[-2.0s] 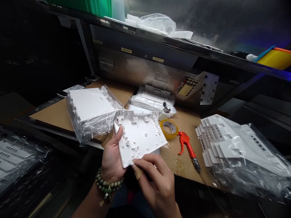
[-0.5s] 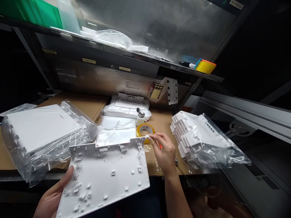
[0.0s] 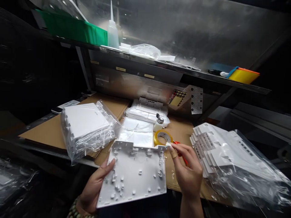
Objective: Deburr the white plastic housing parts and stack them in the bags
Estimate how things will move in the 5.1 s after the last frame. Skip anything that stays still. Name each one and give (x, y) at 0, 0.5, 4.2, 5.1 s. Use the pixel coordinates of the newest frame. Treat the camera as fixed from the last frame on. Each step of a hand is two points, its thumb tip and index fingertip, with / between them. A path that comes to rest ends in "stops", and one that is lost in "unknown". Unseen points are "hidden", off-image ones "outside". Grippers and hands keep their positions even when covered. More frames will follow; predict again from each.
white plastic housing panel: (135, 173) (141, 174) (133, 189) (186, 187)
small white wipe: (169, 144) (145, 142) hidden hidden
clear plastic bag: (135, 131) (135, 131) (135, 131) (137, 145)
left hand: (119, 165)/(115, 150) (140, 158)/(133, 144) (118, 171)/(125, 172) (135, 156)/(128, 152)
right hand: (170, 150)/(169, 145) (150, 148)/(146, 141) (174, 175)/(160, 172) (216, 196)/(204, 188)

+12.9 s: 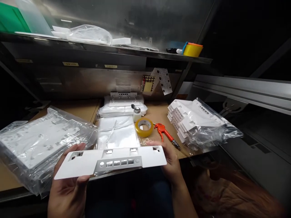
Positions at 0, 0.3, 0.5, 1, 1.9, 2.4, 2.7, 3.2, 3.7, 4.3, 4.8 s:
white plastic housing panel: (113, 161) (118, 162) (126, 161) (128, 164) (102, 164) (101, 169) (111, 167) (127, 164) (125, 165) (109, 153) (101, 153)
small white wipe: hidden hidden hidden hidden hidden hidden (148, 133) (175, 140) (165, 139) (140, 111) (139, 106)
right hand: (154, 153)/(151, 144) (157, 154)/(154, 147) (160, 155)/(158, 147) (163, 158)/(158, 151) (143, 125)/(143, 124) (138, 124)/(140, 124) (148, 131)/(144, 133) (172, 142)/(170, 139) (166, 143)/(166, 138) (137, 107)/(138, 107) (137, 106)/(138, 104)

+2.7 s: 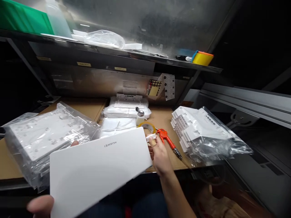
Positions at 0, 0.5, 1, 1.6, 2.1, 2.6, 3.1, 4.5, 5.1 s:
white plastic housing panel: (111, 169) (127, 168) (125, 170) (110, 155) (102, 154) (101, 153) (100, 153) (106, 157) (111, 157)
small white wipe: (151, 138) (178, 150) (168, 147) (144, 115) (144, 110) (145, 108) (142, 113) (122, 158) (128, 157)
right hand: (151, 137)/(147, 138) (175, 151)/(173, 148) (168, 151)/(169, 147) (142, 111)/(143, 111) (142, 109)/(143, 108) (145, 108)/(144, 106) (142, 112)/(142, 112) (115, 156)/(110, 154) (120, 153)/(115, 152)

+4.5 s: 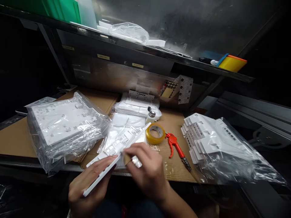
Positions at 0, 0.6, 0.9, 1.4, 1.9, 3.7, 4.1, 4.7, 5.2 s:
white plastic housing panel: (116, 154) (120, 156) (120, 155) (136, 143) (127, 146) hidden (120, 171) (137, 172) (136, 170)
small white wipe: (135, 160) (141, 161) (175, 120) (163, 148) (120, 179) (167, 139) (165, 139) (142, 136) (157, 122)
left hand: (109, 170)/(115, 163) (112, 170)/(117, 165) (113, 166)/(113, 162) (103, 158)/(103, 131) (109, 134)/(129, 132) unknown
right hand: (127, 157)/(123, 154) (133, 154)/(128, 152) (178, 121)/(176, 118) (163, 151)/(158, 146) (127, 186)/(124, 177) (174, 145)/(170, 140) (171, 145)/(169, 141) (146, 142)/(141, 136) (157, 125)/(158, 125)

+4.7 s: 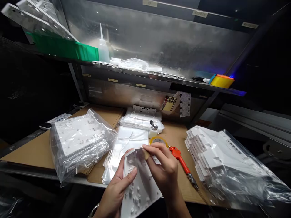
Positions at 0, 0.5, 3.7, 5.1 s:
white plastic housing panel: (139, 183) (138, 182) (121, 212) outside
small white wipe: (142, 147) (158, 135) hidden hidden
left hand: (139, 166)/(127, 149) (131, 170)/(120, 152) (100, 202)/(102, 193) (137, 173)/(130, 163)
right hand: (146, 153)/(141, 148) (158, 138)/(159, 137) (165, 189)/(157, 185) (177, 199)/(162, 194)

